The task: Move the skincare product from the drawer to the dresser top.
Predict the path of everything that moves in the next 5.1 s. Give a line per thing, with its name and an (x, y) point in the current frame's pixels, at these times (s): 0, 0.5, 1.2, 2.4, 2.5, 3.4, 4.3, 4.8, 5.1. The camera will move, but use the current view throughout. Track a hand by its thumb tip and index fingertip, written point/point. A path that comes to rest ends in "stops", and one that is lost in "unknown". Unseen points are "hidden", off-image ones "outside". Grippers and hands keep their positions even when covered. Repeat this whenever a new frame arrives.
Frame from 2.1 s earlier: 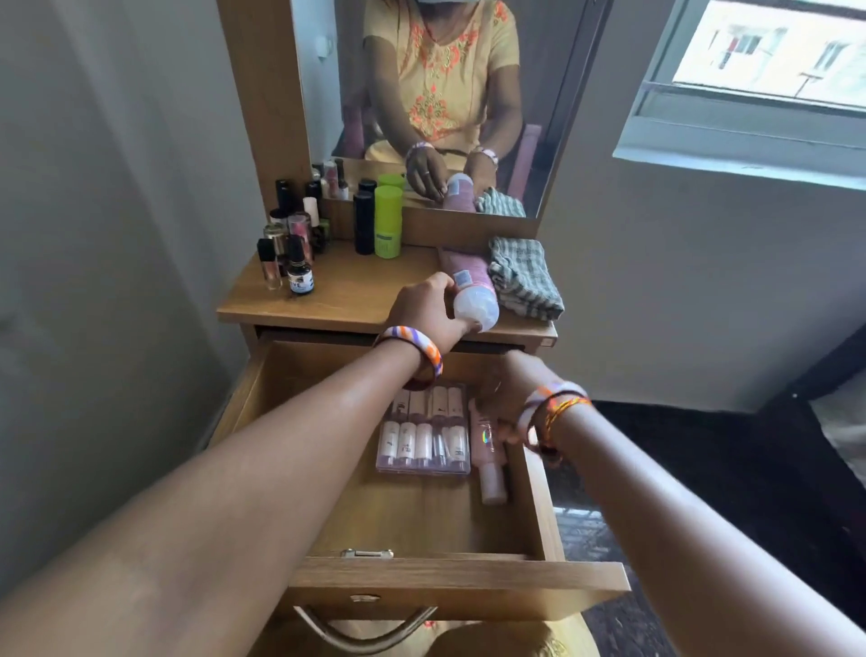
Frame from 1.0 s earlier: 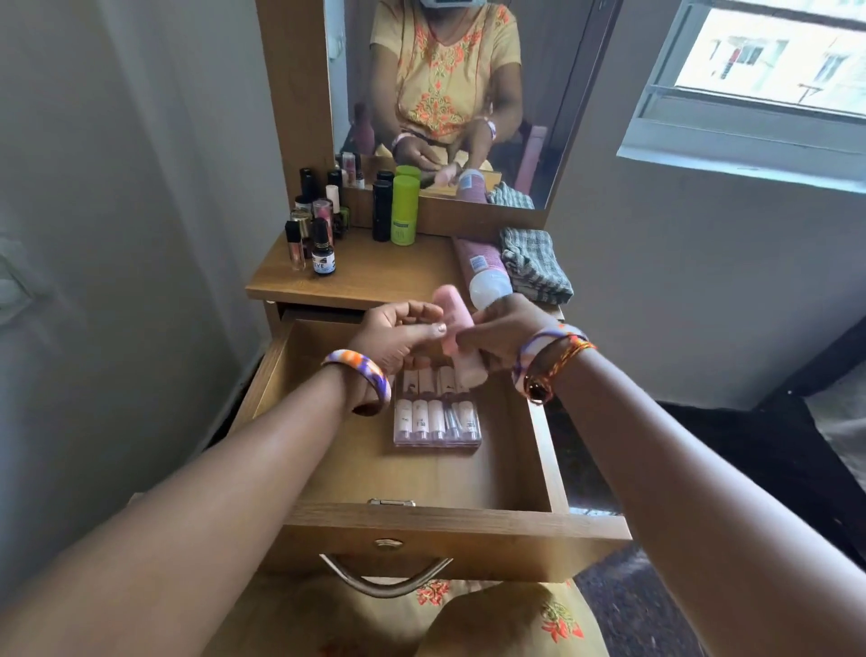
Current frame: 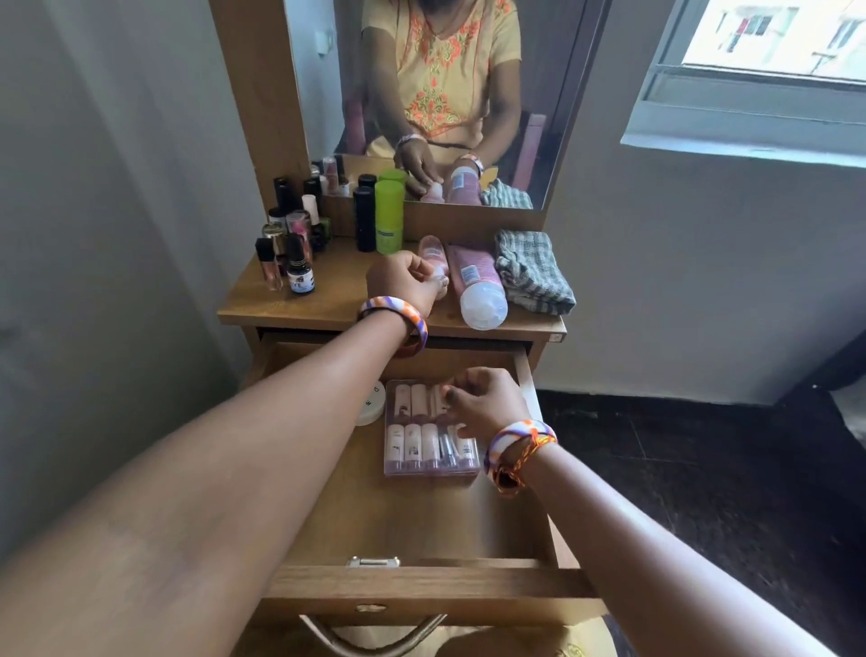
round white jar: (371, 402) (371, 402) (366, 397) (416, 306) stops
clear box of lipsticks: (429, 428) (429, 428) (429, 428) (429, 428) (429, 428) (421, 441) (384, 268) (377, 270) (387, 266)
left hand: (441, 277)/(436, 279) (419, 283)/(429, 278) (376, 411)/(350, 379) (429, 314)/(396, 275) (425, 319)/(395, 273) (395, 448)/(378, 465) (409, 288)/(362, 304) (380, 294)/(341, 266) (410, 279)/(394, 253)
right hand: (441, 383)/(442, 395) (452, 400)/(445, 404) (435, 431)/(430, 416) (439, 417)/(435, 373) (437, 418)/(434, 374) (443, 413)/(453, 415) (403, 275)/(412, 252) (402, 278)/(405, 258) (424, 238)/(422, 223)

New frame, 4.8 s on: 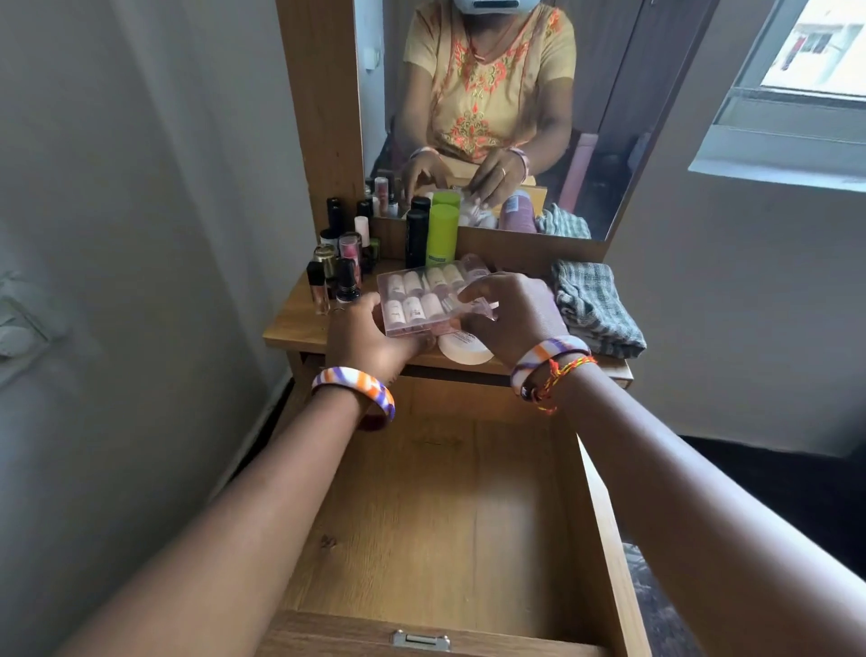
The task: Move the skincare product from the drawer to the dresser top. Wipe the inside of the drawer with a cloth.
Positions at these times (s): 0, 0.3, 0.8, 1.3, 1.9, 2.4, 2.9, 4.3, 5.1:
checked cloth: (595, 309) (595, 309) (599, 293) (690, 261) (528, 503) (455, 501) (433, 491) (391, 435) (461, 456)
left hand: (433, 327)/(392, 294) (468, 315)/(453, 286) (586, 300)/(589, 290) (644, 266)/(604, 280) (498, 434)/(504, 430) (400, 465)/(397, 455) (323, 423)/(288, 400) (317, 389)/(290, 399) (319, 390)/(291, 397)
right hand: (457, 311)/(460, 288) (486, 272)/(484, 255) (582, 333)/(589, 310) (703, 274)/(675, 268) (621, 510)/(539, 457) (508, 490)/(509, 472) (394, 523)/(395, 451) (356, 476)/(349, 425) (432, 493)/(426, 428)

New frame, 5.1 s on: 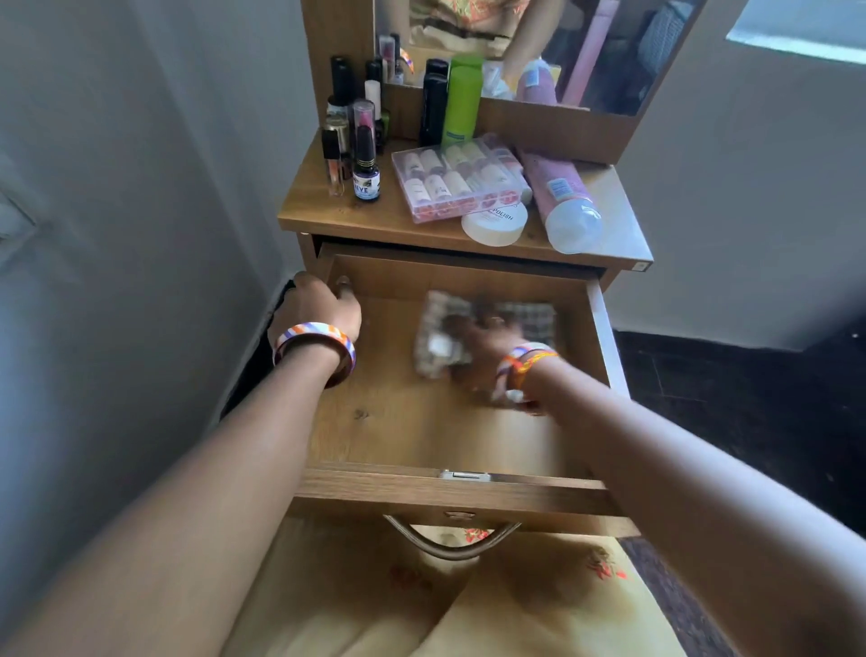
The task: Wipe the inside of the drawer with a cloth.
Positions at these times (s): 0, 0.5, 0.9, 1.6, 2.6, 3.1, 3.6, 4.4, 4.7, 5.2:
checked cloth: (480, 339) (389, 395) (520, 350) (369, 389) (499, 450) (489, 447) (401, 430) (411, 371) (520, 357) (495, 354)
left hand: (339, 276)/(308, 286) (315, 285)/(310, 288) (313, 292)/(309, 292) stops
right hand: (452, 373)/(443, 317) (378, 438)/(341, 384) (481, 372)/(507, 342) (345, 442)/(328, 406) (466, 439)/(486, 443) (443, 449)/(470, 452) (368, 421)/(386, 425) (413, 413)/(384, 354) (506, 360)/(518, 348) (498, 371)/(498, 371)

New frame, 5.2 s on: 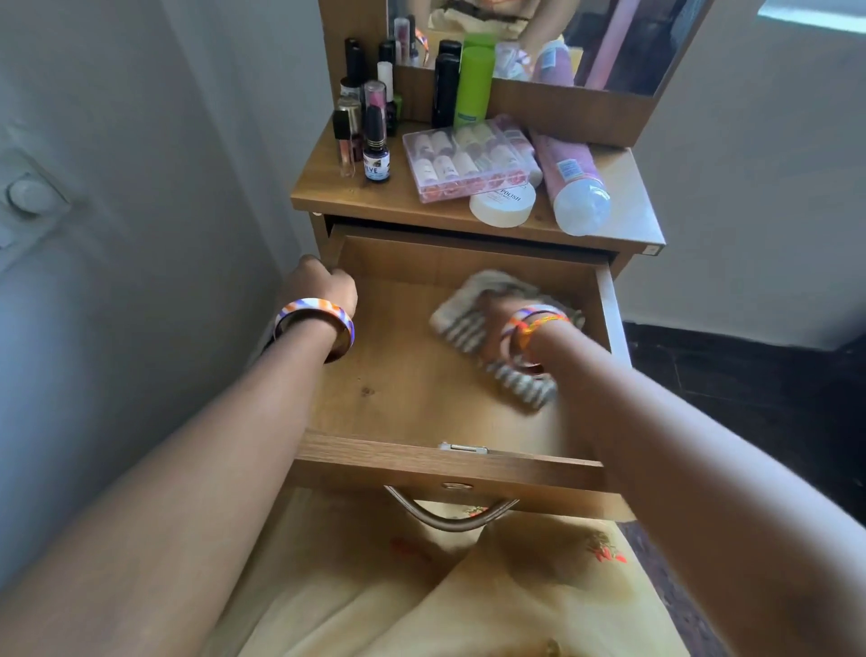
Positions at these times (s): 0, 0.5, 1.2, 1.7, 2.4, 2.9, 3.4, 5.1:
checked cloth: (501, 336) (409, 317) (347, 231) (493, 275) (527, 321) (450, 325) (410, 351) (540, 431)
left hand: (325, 272)/(315, 268) (322, 266)/(317, 271) (313, 233)/(325, 270) (321, 229)/(329, 274) (317, 233)/(325, 274) (312, 233)/(319, 270) (317, 231)/(323, 271) (312, 266)/(302, 273)
right hand: (503, 353)/(504, 353) (409, 300)/(412, 296) (366, 275)/(365, 267) (523, 271)/(517, 288) (541, 298)/(539, 291) (461, 292)/(467, 300) (413, 386)/(379, 355) (559, 368)/(552, 372)

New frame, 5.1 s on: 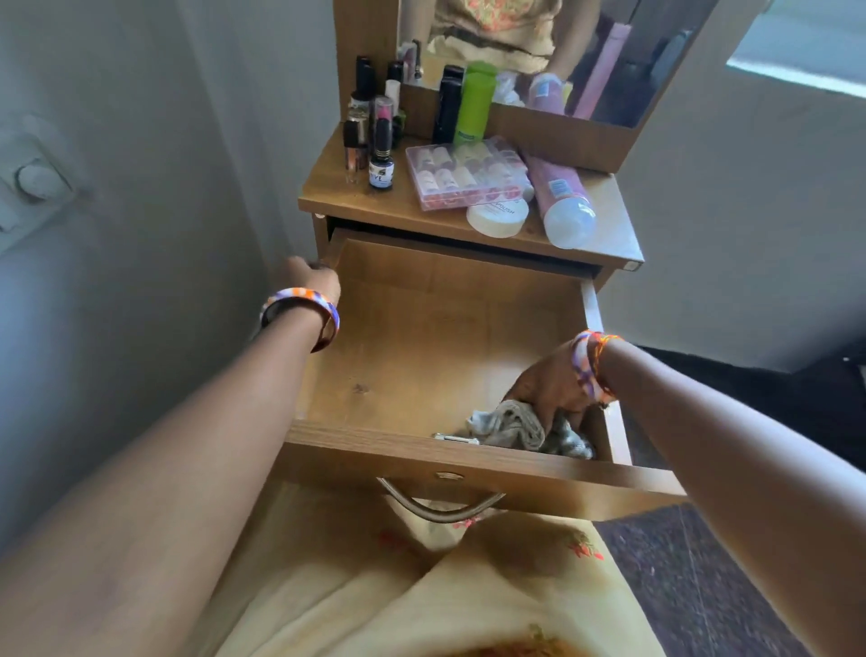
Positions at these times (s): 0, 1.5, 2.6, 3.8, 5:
checked cloth: (525, 431) (326, 327) (335, 288) (326, 311) (335, 426)
left hand: (313, 264)/(301, 272) (290, 282)/(309, 291) (295, 280)/(316, 300) (284, 283)/(303, 287) (345, 293)/(315, 282)
right hand: (544, 371)/(537, 375) (307, 330)/(303, 307) (317, 254)/(318, 246) (312, 308)/(312, 286) (385, 436)/(343, 434)

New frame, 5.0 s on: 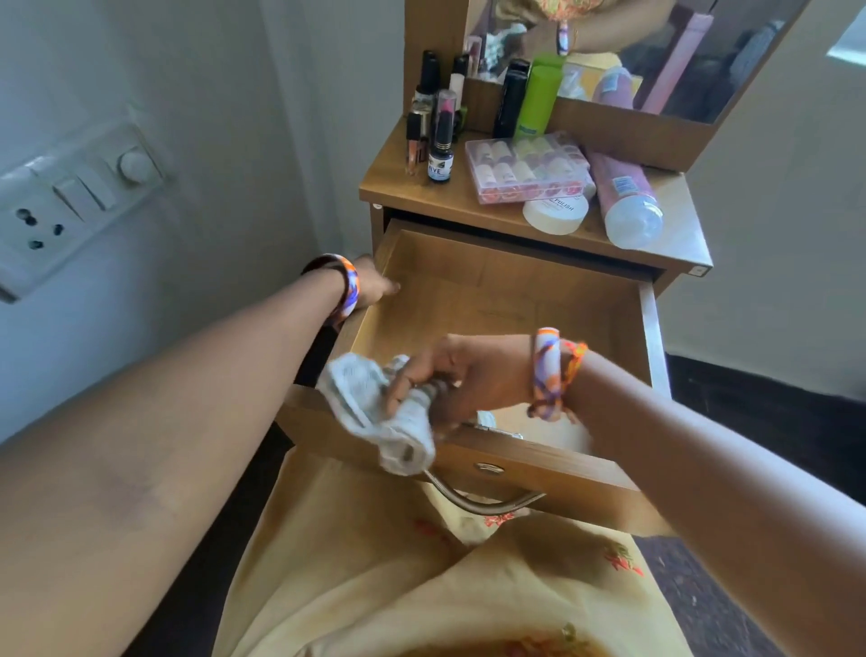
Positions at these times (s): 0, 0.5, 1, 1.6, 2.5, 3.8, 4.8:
checked cloth: (383, 409) (322, 408) (487, 440) (535, 444) (614, 398) (626, 318) (640, 332)
left hand: (397, 284)/(368, 271) (396, 282)/(369, 270) (387, 280)/(363, 267) (504, 317)/(494, 265) (489, 356)/(490, 337) (539, 389)/(538, 377) (504, 354)/(503, 341)
right hand: (430, 424)/(390, 418) (366, 413)/(325, 394) (539, 445)/(482, 451) (575, 459)/(545, 447) (649, 386)/(631, 376) (636, 343)/(644, 328) (590, 358)/(596, 335)

